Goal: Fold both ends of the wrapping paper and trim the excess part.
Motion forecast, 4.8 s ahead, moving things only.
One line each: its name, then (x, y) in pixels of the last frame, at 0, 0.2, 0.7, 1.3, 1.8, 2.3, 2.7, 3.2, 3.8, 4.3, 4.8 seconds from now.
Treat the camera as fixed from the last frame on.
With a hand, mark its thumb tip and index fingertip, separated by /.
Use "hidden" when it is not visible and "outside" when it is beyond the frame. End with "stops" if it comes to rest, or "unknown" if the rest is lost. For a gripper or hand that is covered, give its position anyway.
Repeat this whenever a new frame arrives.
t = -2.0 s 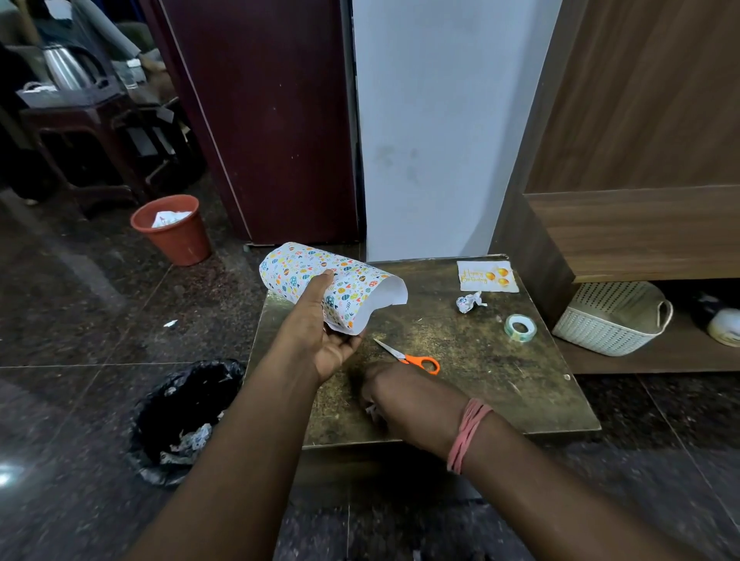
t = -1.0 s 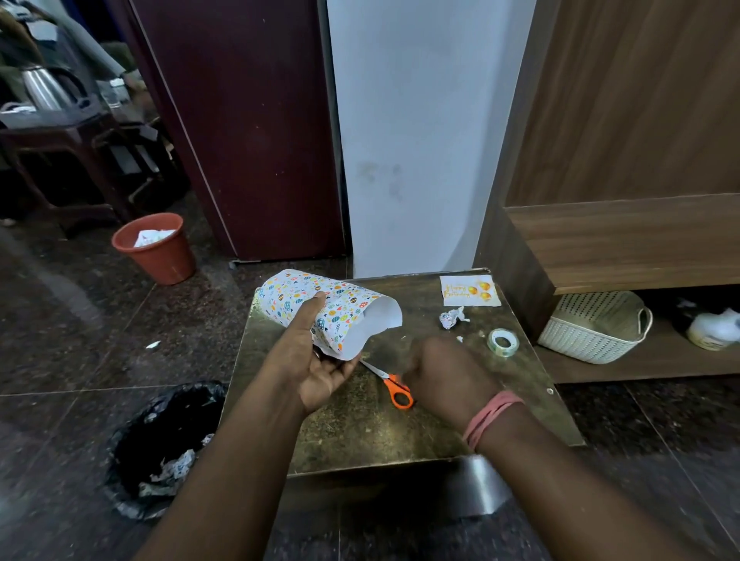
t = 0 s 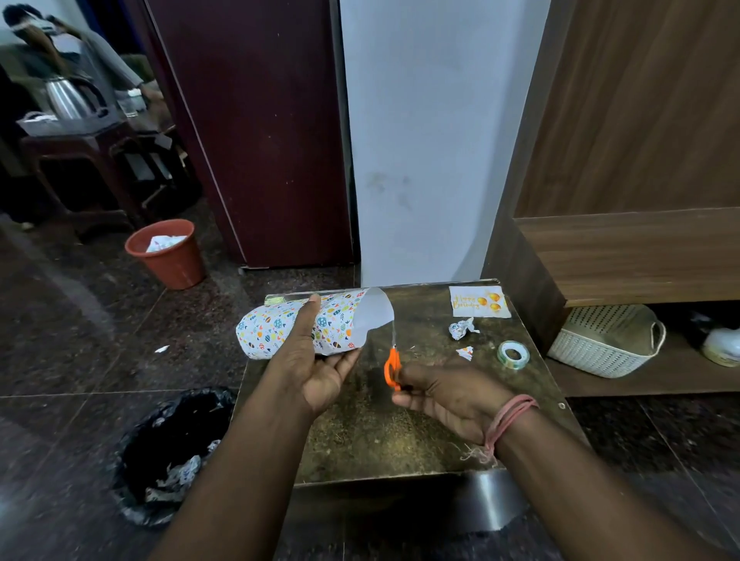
box in patterned wrapping paper: (314, 324) (314, 325) (317, 320) (332, 321) (330, 321) (333, 321) (334, 322) (336, 327) (335, 328) stops
orange-handled scissors: (393, 357) (399, 351) (389, 355) (401, 345) (402, 350) (411, 345) (414, 344) (418, 340) stops
left hand: (327, 296)/(333, 312) (327, 296)/(334, 312) (325, 290)/(335, 309) (339, 295)/(352, 315) (339, 295)/(349, 315) (347, 296)/(354, 319) (347, 295)/(353, 321) (349, 301)/(358, 330) (356, 307)/(360, 335) (355, 311)/(356, 339) (358, 315)/(355, 344)
right hand: (390, 374)/(390, 376) (391, 359)/(387, 365) (370, 373)/(376, 387) (376, 369)/(389, 377) (391, 373)/(403, 387) (395, 367)/(411, 378) (408, 364)/(415, 374) (426, 356)/(427, 353) (430, 346)/(432, 342) (436, 353)/(433, 349) (435, 350)/(432, 338)

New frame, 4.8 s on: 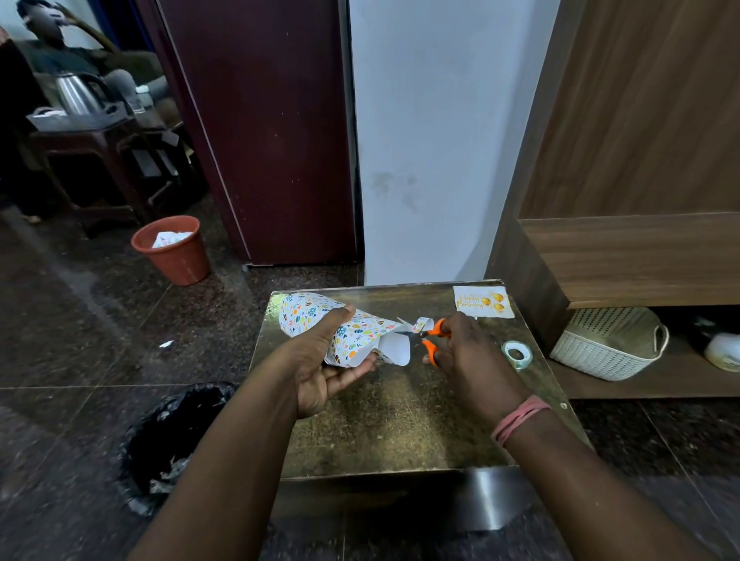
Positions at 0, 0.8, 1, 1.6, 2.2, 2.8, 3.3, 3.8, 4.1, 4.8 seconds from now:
orange-handled scissors: (427, 338) (423, 338) (425, 340) (422, 342) (417, 338) (412, 335) stops
right hand: (439, 349)/(436, 337) (431, 345)/(434, 328) (433, 344)/(436, 334) (430, 342)/(437, 336) (428, 342)/(432, 333) (422, 346)/(420, 329) (424, 343)/(421, 337) (428, 344)/(419, 338) (419, 348)/(415, 332) (421, 342)/(415, 338)

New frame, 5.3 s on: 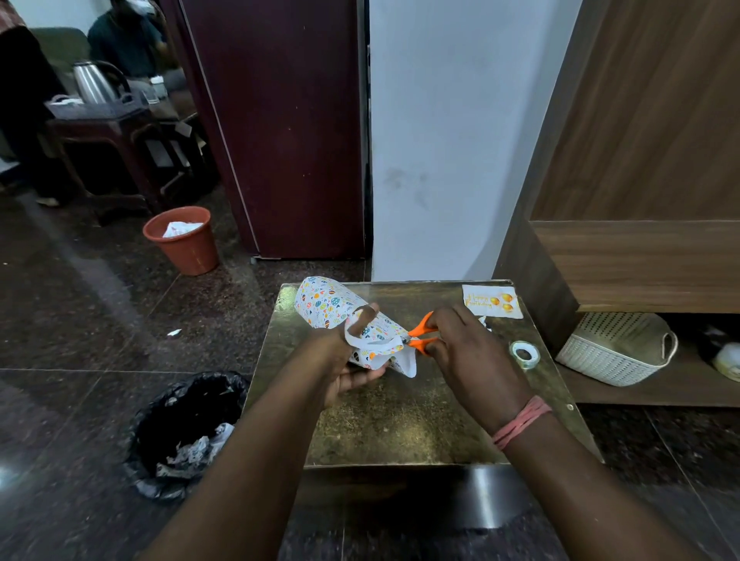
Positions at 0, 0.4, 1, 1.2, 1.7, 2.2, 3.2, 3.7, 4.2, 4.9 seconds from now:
box in patterned wrapping paper: (350, 323) (349, 322) (345, 314) (329, 301) (342, 295) (342, 294) (341, 300) (332, 300) (340, 303) (348, 305)
orange-handled scissors: (416, 335) (414, 335) (429, 329) (449, 358) (438, 371) hidden hidden hidden (450, 375) (450, 375)
strip of wrapping paper: hidden hidden hidden hidden hidden (422, 306) (416, 297) (429, 299) (490, 320) (502, 319)
left hand: (380, 309)/(378, 332) (380, 310)/(377, 332) (373, 301)/(371, 321) (365, 293)/(350, 305) (372, 293)/(361, 296) (374, 291)/(369, 295) (376, 297)/(374, 303) (366, 294)/(361, 296) (372, 297)/(366, 298) (379, 296)/(375, 297)
right hand: (434, 341)/(424, 333) (427, 346)/(419, 328) (441, 342)/(439, 319) (457, 373)/(479, 381) (461, 379)/(455, 375) (404, 325)/(409, 329) (412, 307)/(405, 314) (426, 312)/(424, 316) (493, 325)/(483, 345) (508, 290)/(501, 307)

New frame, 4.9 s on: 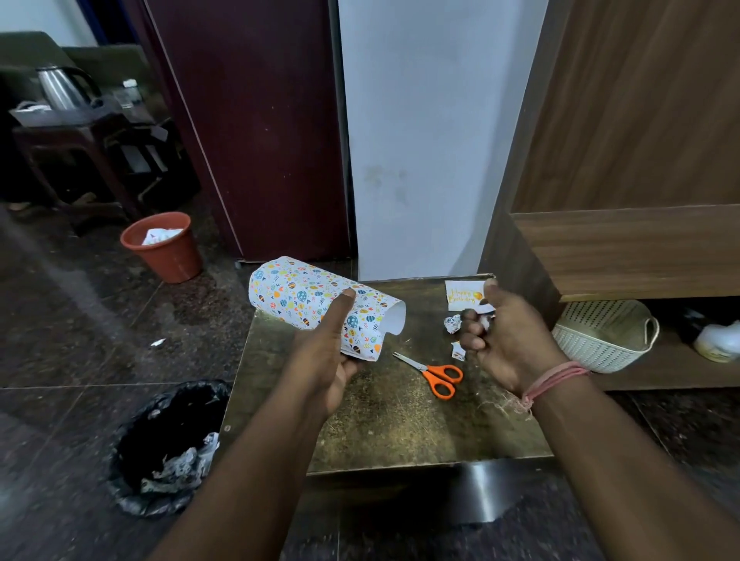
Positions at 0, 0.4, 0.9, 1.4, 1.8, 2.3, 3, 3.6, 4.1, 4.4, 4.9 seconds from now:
box in patterned wrapping paper: (325, 308) (344, 309) (361, 318) (367, 316) (378, 319) (380, 307) (385, 314) (373, 315) (383, 306) (388, 307) (393, 311)
left hand: (356, 297)/(353, 298) (363, 309)/(367, 305) (346, 297)/(364, 299) (369, 323)/(344, 290) (366, 362)/(368, 304) (362, 348)/(370, 284) (377, 352)/(375, 288) (358, 284)/(372, 293) (344, 286)/(368, 262) (360, 303)/(366, 264) (377, 311)/(379, 276)
right hand: (487, 284)/(480, 303) (496, 287)/(498, 309) (476, 285)/(470, 334) (441, 332)/(447, 333) (421, 287)/(434, 241) (399, 325)/(395, 296) (405, 319)/(400, 297) (411, 315)/(396, 283) (425, 311)/(405, 283) (424, 307)/(411, 278) (417, 309)/(412, 279)

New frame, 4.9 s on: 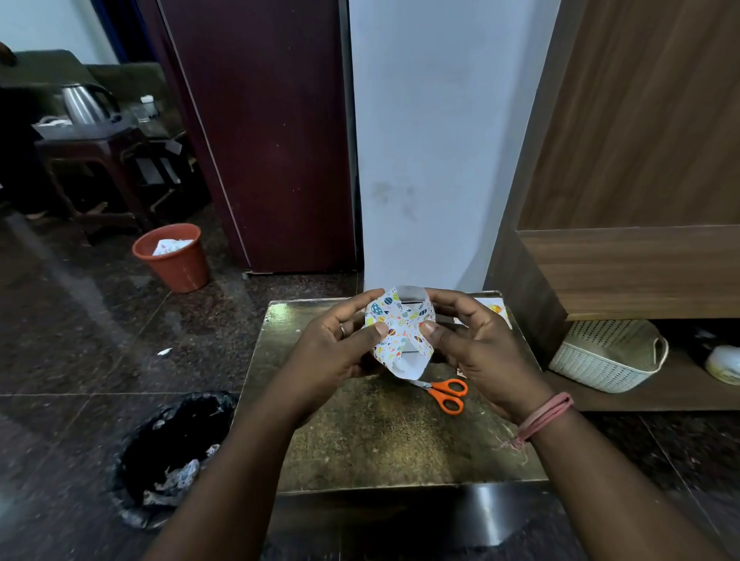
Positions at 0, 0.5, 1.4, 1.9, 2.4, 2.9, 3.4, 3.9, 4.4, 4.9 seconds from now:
box in patterned wrapping paper: (400, 329) (401, 337) (408, 324) (422, 305) (419, 309) (415, 314) (406, 319) (400, 324) (395, 337) (409, 318)
left hand: (384, 329)/(387, 294) (392, 340)/(389, 304) (382, 321)/(373, 295) (392, 332)/(400, 314) (398, 344)/(411, 323) (391, 355)/(411, 338) (391, 340)/(402, 347) (398, 322)/(388, 284) (394, 340)/(394, 315) (382, 343)/(380, 302)
right hand: (424, 327)/(419, 297) (415, 336)/(417, 307) (419, 326)/(421, 306) (433, 315)/(437, 298) (430, 317)/(433, 300) (425, 319)/(425, 304) (417, 327)/(419, 308) (411, 330)/(413, 312) (402, 342)/(406, 322) (422, 324)/(428, 311)

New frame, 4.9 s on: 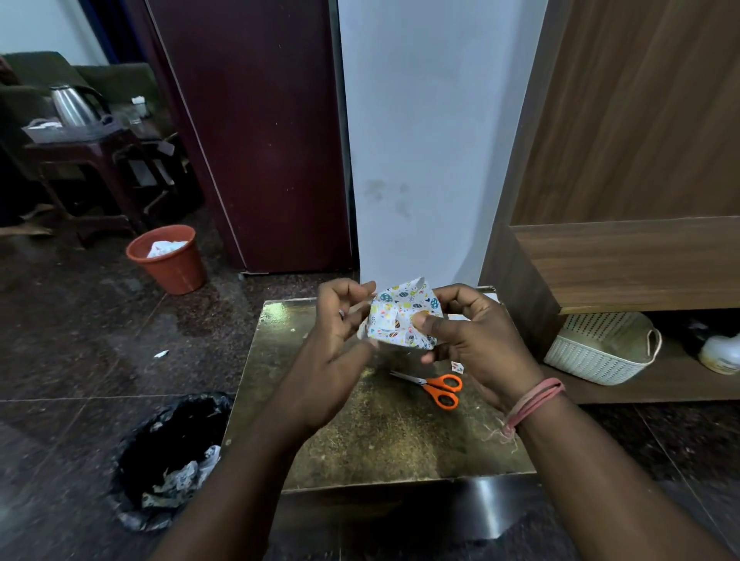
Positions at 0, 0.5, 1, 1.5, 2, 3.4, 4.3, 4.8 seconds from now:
box in patterned wrapping paper: (401, 315) (398, 313) (401, 317) (393, 324) (390, 325) (387, 322) (397, 324) (391, 317)
left hand: (374, 340)/(371, 299) (394, 342)/(411, 335) (402, 348)/(384, 317) (402, 342)/(403, 302) (398, 341)/(394, 325) (378, 320)/(385, 297) (384, 319)/(396, 326) (385, 312)/(384, 280)
right hand: (414, 320)/(421, 308) (409, 320)/(416, 307) (408, 322)/(416, 309) (408, 326)/(410, 314) (404, 324)/(405, 312) (403, 321)/(402, 301) (410, 321)/(392, 316) (411, 316)/(399, 308)

